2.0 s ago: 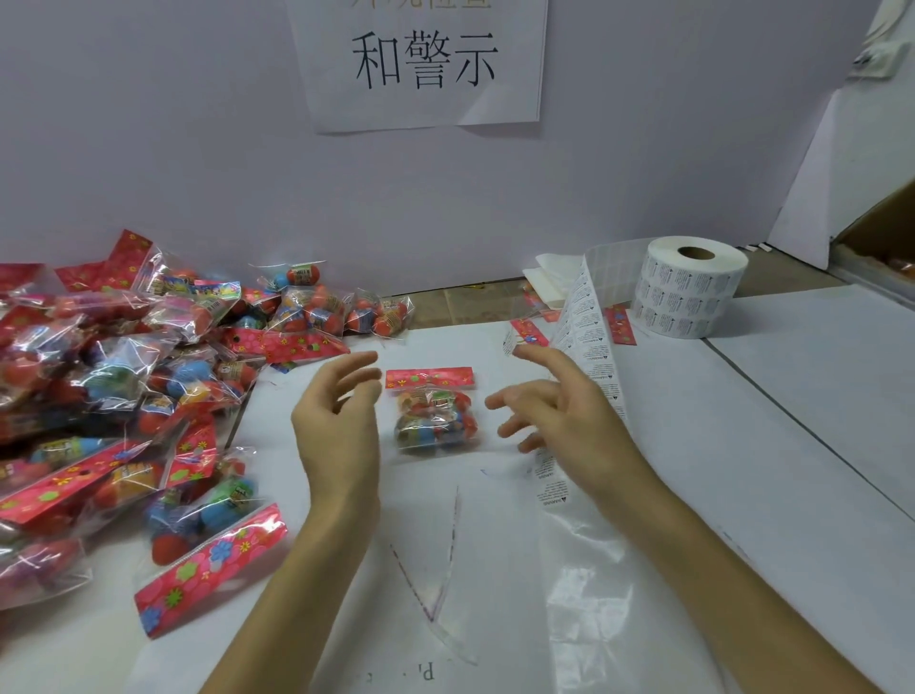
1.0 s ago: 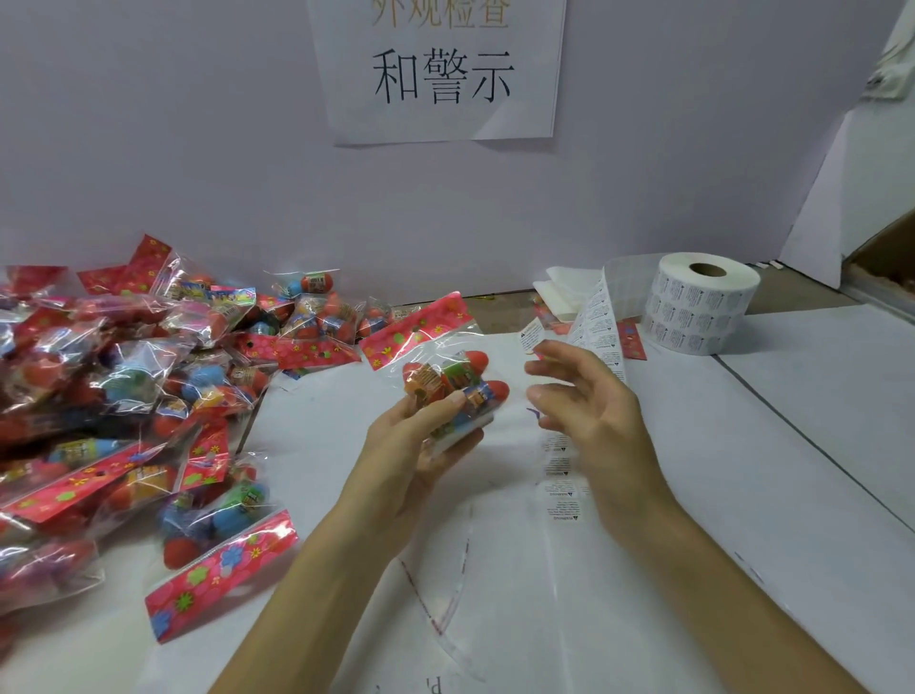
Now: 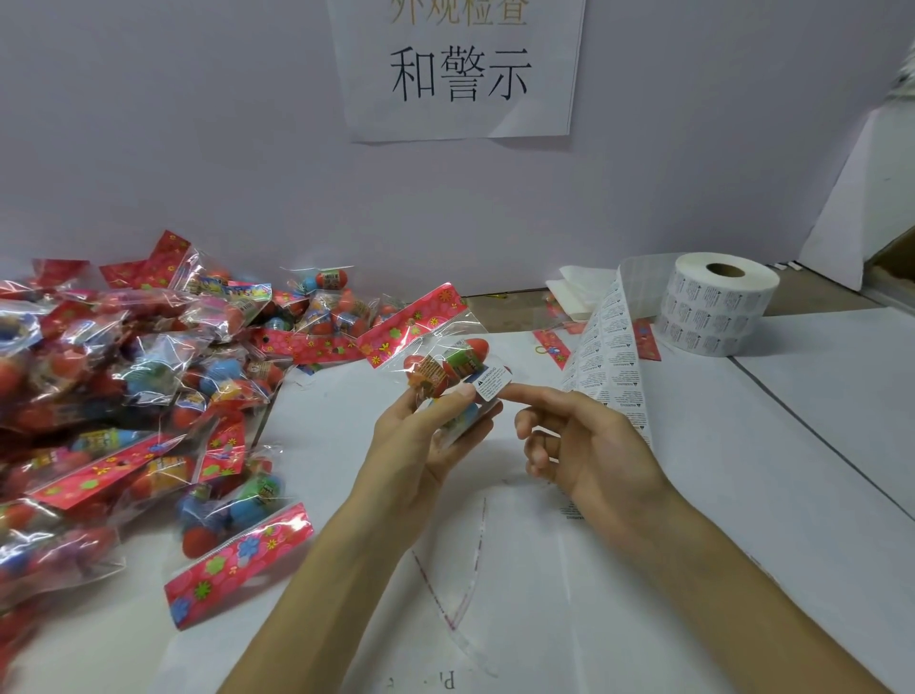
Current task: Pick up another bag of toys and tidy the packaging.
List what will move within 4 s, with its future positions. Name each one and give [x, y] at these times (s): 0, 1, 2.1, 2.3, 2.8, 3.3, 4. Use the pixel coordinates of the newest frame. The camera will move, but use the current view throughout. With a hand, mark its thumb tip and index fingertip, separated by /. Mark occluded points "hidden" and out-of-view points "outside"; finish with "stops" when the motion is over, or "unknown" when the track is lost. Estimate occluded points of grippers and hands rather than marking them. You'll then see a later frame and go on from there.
clear bag of toy eggs with red header: [442, 365] [435, 366] [430, 363] [440, 365] [472, 366] stops
small white printed label: [490, 382] [487, 386] [480, 385] [490, 388] [515, 406] [517, 402] [515, 393]
left hand: [473, 387]/[468, 367] [471, 385]/[462, 365] [470, 382]/[440, 357] [474, 387]/[457, 362] [506, 400]/[493, 370] [499, 396]/[492, 371] [495, 390]/[490, 368]
right hand: [537, 391]/[493, 391] [537, 397]/[486, 395] [481, 442]/[478, 427] [508, 421]/[505, 390] [526, 390]/[516, 391] [531, 392]/[513, 393] [503, 417]/[508, 380]

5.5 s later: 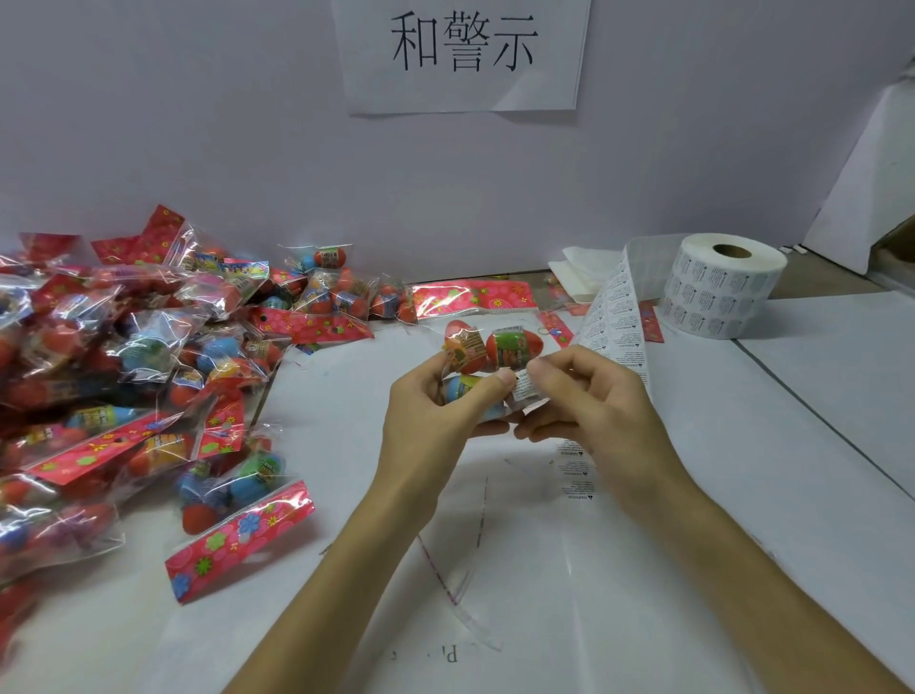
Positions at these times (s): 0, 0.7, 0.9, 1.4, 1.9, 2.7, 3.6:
clear bag of toy eggs with red header: [486, 351] [491, 362] [489, 360] [483, 353] [477, 349] [484, 346] [519, 391]
left hand: [507, 369]/[499, 348] [504, 381]/[507, 365] [500, 382]/[502, 367] [496, 377]/[498, 365] [490, 373]/[495, 361] [514, 388]/[481, 352] [506, 370]/[517, 376]
right hand: [529, 366]/[522, 377] [516, 383]/[530, 394] [532, 380]/[525, 396] [530, 378]/[518, 360] [529, 380]/[518, 364] [534, 369]/[524, 358] [534, 363]/[528, 361]

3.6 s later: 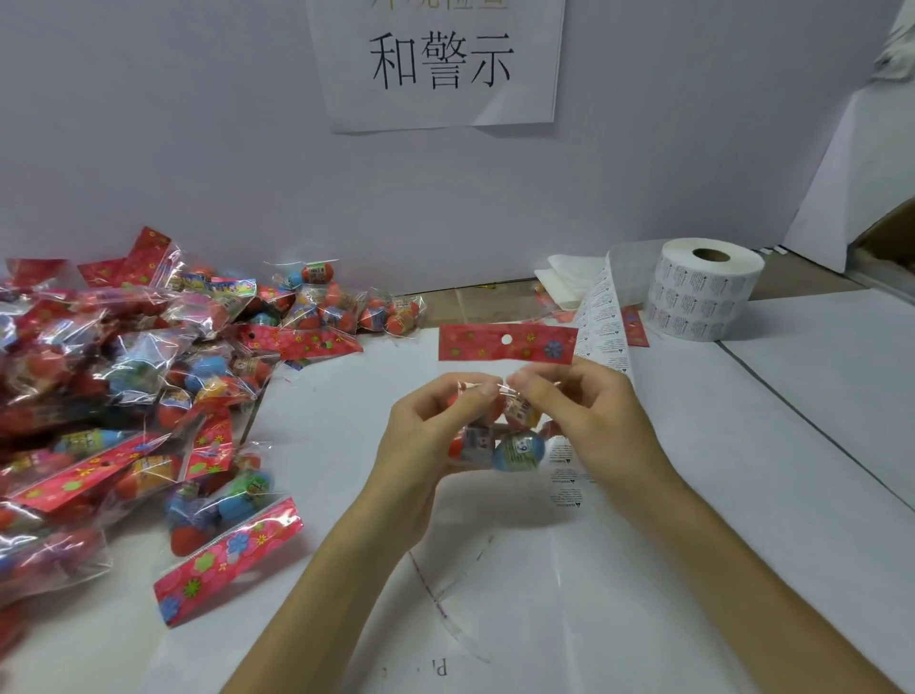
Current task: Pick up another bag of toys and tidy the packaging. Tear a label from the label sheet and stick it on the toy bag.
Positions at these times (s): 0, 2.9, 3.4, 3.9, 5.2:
bunch of bagged toy eggs: [164, 361] hidden hidden [408, 330] [419, 303]
clear bag of toy eggs with pink flowered header: [223, 528] [223, 528] [239, 532] [256, 537] [256, 537]

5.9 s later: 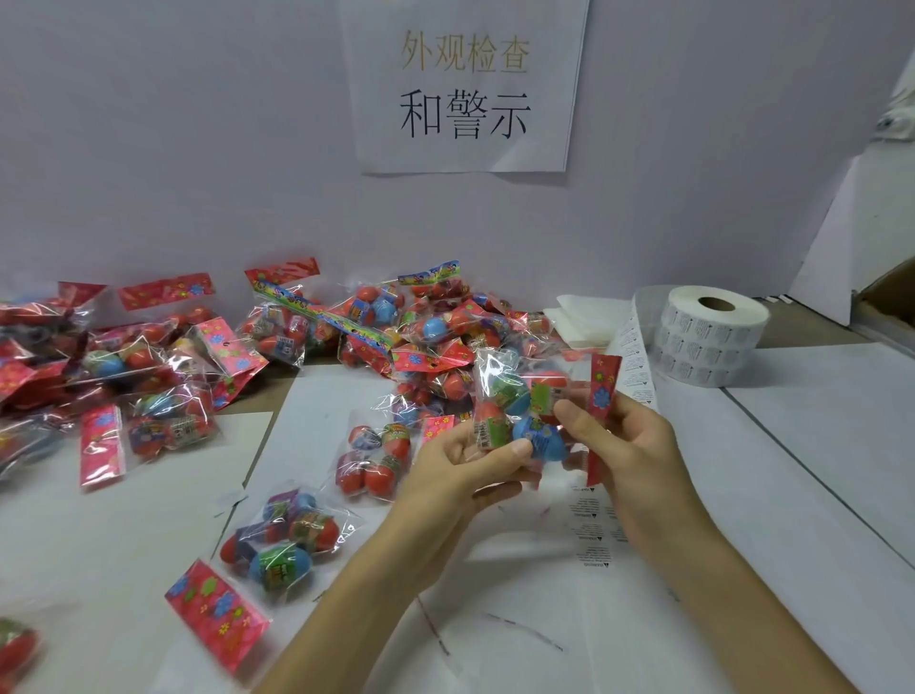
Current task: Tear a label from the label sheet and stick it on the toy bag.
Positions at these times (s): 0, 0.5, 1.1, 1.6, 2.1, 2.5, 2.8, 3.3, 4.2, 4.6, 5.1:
clear bag of red and blue toy eggs with red header: [540, 409] [543, 418] [561, 440] [527, 421] [538, 440] [505, 411] [515, 422] [528, 421] [473, 431] [497, 446] [497, 446]
long white label sheet: [633, 379] [633, 379] [633, 379] [633, 379] [633, 379] [633, 379] [633, 379] [633, 379] [638, 470] [636, 430] [584, 435]
small white printed label: hidden hidden hidden hidden hidden hidden hidden hidden hidden [591, 485] [541, 450]
left hand: [532, 441]/[530, 435] [546, 454]/[537, 449] [527, 425]/[535, 448] [517, 428]/[504, 411] [514, 433]/[516, 425] [523, 415]/[515, 402] [497, 412]/[519, 402] [535, 411]/[507, 381] [470, 441]/[405, 360] [540, 439]/[526, 431] [564, 489]/[571, 464]
right hand: [565, 407]/[552, 390] [551, 406]/[553, 395] [571, 412]/[571, 412] [546, 421]/[533, 428] [537, 433]/[546, 433] [551, 407]/[530, 399] [558, 412]/[543, 408] [550, 409]/[536, 404] [639, 398]/[631, 387] [660, 378]/[650, 341] [602, 409]/[599, 389]

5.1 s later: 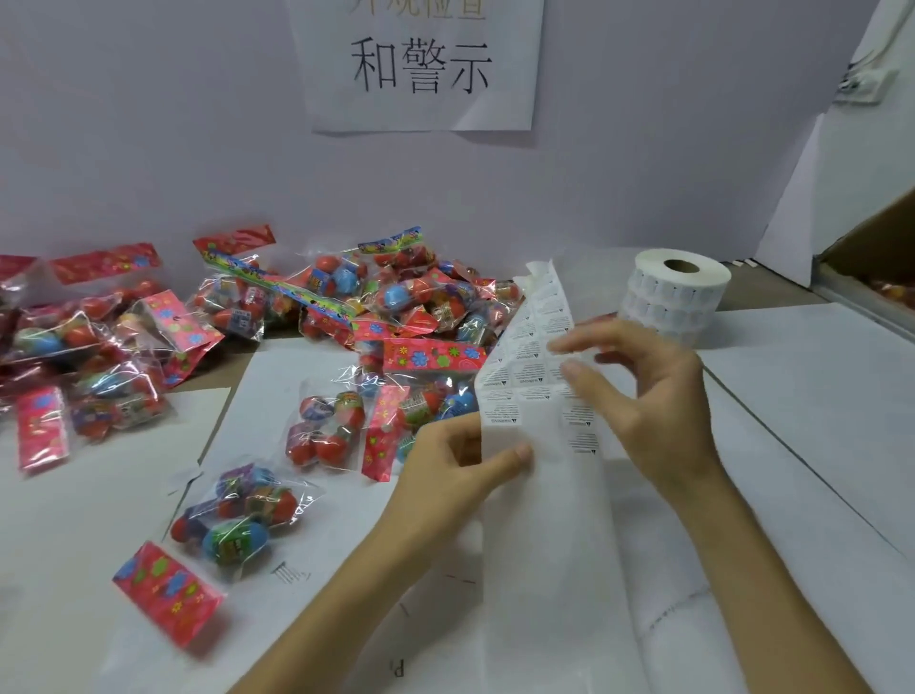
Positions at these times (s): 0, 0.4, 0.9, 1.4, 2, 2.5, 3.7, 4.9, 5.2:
clear bag of red and blue toy eggs with red header: [433, 396] [433, 396] [433, 396] [433, 396] [433, 396] [433, 396] [414, 361] [381, 354] [380, 353]
long white label sheet: [536, 393] [519, 383] [564, 409] [563, 355] stops
small white printed label: [502, 414] [495, 414] [573, 343] [509, 368] [483, 372] [491, 393] [519, 331] [454, 370] [453, 367]
left hand: [524, 451]/[532, 427] [521, 439]/[517, 433] [563, 477]/[547, 493] [482, 392]/[520, 385] [457, 367]/[488, 374] [423, 360]/[453, 351] [390, 348]/[407, 357] [430, 372]/[424, 348] [440, 381]/[426, 348]
right hand: [560, 369]/[556, 349] [504, 425]/[502, 409] [583, 340]/[581, 352] [509, 386]/[512, 354] [515, 381]/[520, 381] [499, 397]/[505, 399] [539, 364]/[513, 350] [495, 393]/[445, 388] [495, 393]/[444, 385]

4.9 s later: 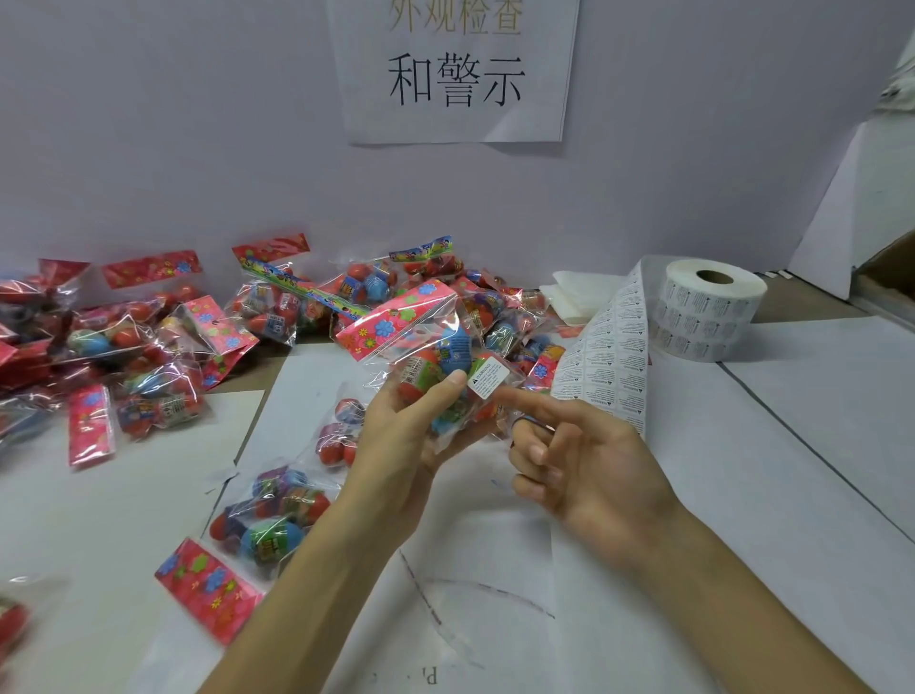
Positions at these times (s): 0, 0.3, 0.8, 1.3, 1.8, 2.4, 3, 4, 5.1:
clear bag of red and blue toy eggs with red header: [432, 361] [431, 359] [427, 361] [419, 369] [412, 366] [419, 363] [419, 364] [392, 368] [481, 374]
small white printed label: [488, 378] [487, 375] [482, 371] [467, 384] [472, 375] [483, 377] [481, 377] [461, 378] [520, 412]
left hand: [465, 379]/[456, 356] [475, 388]/[459, 356] [469, 383]/[458, 358] [457, 372]/[453, 373] [446, 366]/[451, 366] [457, 373]/[458, 361] [450, 370]/[446, 352] [445, 381]/[419, 357] [508, 413]/[483, 366]
right hand: [530, 402]/[480, 395] [530, 402]/[478, 393] [522, 409]/[470, 390] [500, 432]/[465, 396] [508, 426]/[462, 394] [520, 411]/[468, 395] [525, 408]/[468, 397] [515, 408]/[451, 399] [535, 391]/[521, 405]

